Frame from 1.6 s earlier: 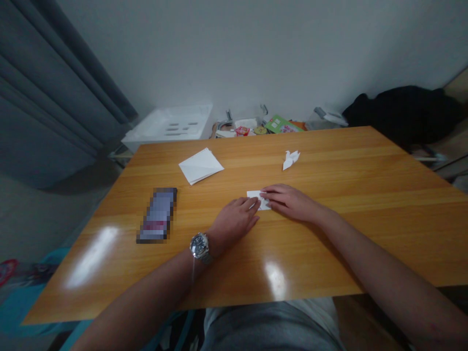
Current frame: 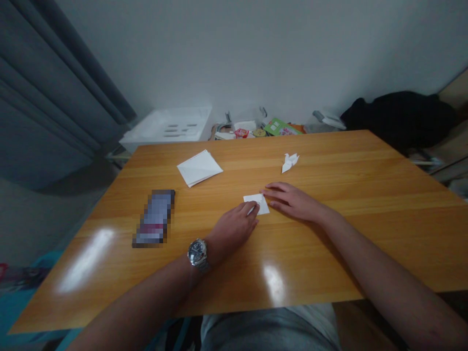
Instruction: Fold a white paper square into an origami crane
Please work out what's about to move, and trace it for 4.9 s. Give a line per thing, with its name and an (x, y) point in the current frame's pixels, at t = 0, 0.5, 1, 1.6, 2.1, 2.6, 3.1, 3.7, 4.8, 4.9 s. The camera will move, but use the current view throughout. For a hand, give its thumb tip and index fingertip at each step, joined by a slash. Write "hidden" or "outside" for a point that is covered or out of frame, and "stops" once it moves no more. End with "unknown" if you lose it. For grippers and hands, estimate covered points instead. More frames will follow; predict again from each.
small folded white paper square: (257, 205) (257, 205) (255, 205) (252, 199) stops
left hand: (258, 221)/(260, 209) (260, 223)/(265, 208) (267, 231)/(262, 208) (262, 224)/(257, 203) (262, 224)/(256, 203) (260, 220)/(256, 200) stops
right hand: (272, 203)/(261, 194) (270, 207)/(260, 195) (269, 204)/(261, 193) (266, 210)/(257, 195) (266, 207)/(256, 194) (265, 199)/(258, 188) (264, 205)/(256, 187) (262, 208)/(255, 190) (263, 209)/(254, 191) unknown

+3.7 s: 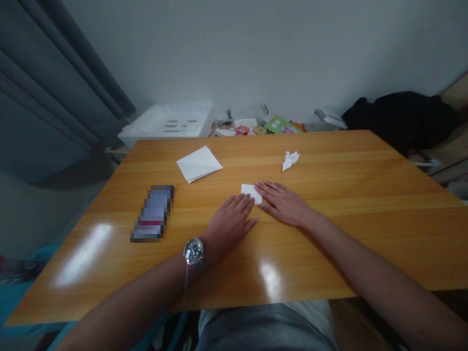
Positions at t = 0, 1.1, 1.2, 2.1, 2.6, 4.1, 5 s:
left hand: (257, 220)/(255, 201) (255, 217)/(254, 200) (255, 219)/(254, 201) (248, 209)/(246, 194) (252, 216)/(254, 199) (248, 213)/(253, 199) (252, 214)/(251, 201)

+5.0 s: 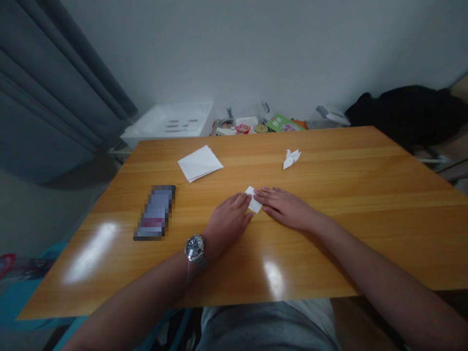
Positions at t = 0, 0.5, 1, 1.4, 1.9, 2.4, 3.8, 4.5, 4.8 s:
left hand: (253, 212)/(252, 200) (253, 211)/(252, 202) (247, 214)/(252, 203) (248, 217)/(255, 204) (246, 220)/(254, 204) (243, 217)/(252, 201) (251, 213)/(248, 195) (247, 207)/(247, 194) (251, 212)/(251, 198)
right hand: (265, 208)/(252, 198) (264, 208)/(251, 198) (264, 208)/(251, 198) (264, 208)/(251, 198) (264, 208)/(251, 197) (263, 221)/(250, 206) (262, 222)/(249, 208) (261, 221)/(249, 205) (263, 213)/(256, 194)

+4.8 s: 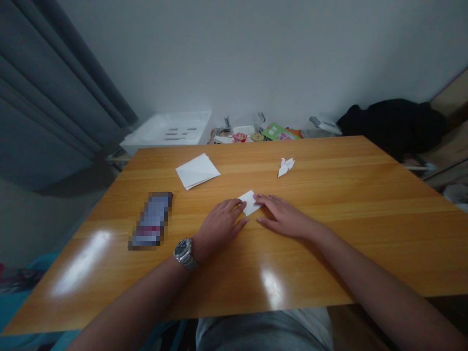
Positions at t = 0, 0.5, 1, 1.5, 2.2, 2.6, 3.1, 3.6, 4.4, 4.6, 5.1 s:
left hand: (247, 220)/(247, 205) (244, 213)/(246, 203) (245, 215)/(248, 208) (247, 214)/(249, 211) (248, 212)/(249, 210) (247, 208)/(248, 194) (252, 221)/(254, 210) (251, 216)/(250, 211) (256, 228)/(256, 218) (257, 233)/(258, 219) (259, 236)/(261, 218)
right hand: (259, 220)/(253, 201) (261, 216)/(252, 208) (260, 216)/(252, 213) (258, 214)/(252, 213) (258, 210)/(253, 208) (260, 204)/(257, 202) (260, 204)/(255, 196) (262, 215)/(255, 210) (265, 204)/(262, 207) (264, 202)/(262, 204) (263, 202)/(265, 203)

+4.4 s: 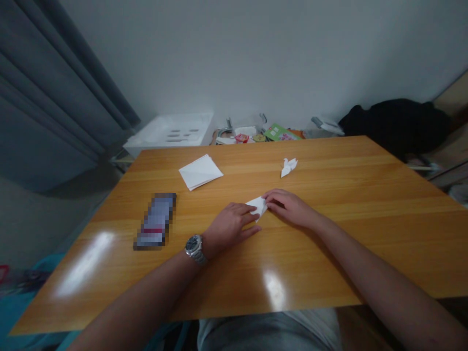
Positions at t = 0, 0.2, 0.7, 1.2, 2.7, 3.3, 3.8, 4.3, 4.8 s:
left hand: (260, 229)/(259, 219) (261, 233)/(262, 219) (263, 236)/(265, 219) (263, 235)/(264, 220) (261, 232)/(266, 219) (259, 239)/(267, 221) (259, 236)/(267, 220) (259, 237)/(268, 220) (258, 240)/(267, 224)
right hand: (268, 204)/(265, 207) (267, 203)/(265, 205) (266, 203)/(268, 204) (265, 202)/(268, 203) (266, 202)/(268, 203) (266, 202)/(267, 202) (265, 208)/(268, 203) (268, 200)/(267, 200) (270, 195)/(269, 197)

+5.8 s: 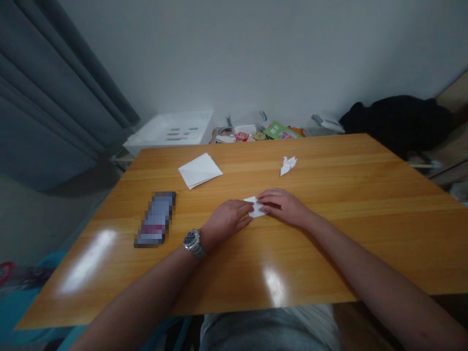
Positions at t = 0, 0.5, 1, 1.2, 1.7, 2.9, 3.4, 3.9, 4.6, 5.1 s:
left hand: (252, 218)/(255, 210) (254, 216)/(252, 212) (252, 208)/(250, 211) (250, 205)/(249, 207) (255, 213)/(255, 206) (259, 227)/(259, 207) stops
right hand: (262, 208)/(255, 206) (261, 212)/(255, 210) (260, 210)/(255, 207) (261, 207)/(256, 206) (263, 205)/(258, 204) (268, 209)/(260, 200) (274, 203)/(265, 195) (270, 208)/(262, 200) (265, 222)/(257, 202) (272, 215)/(266, 197)

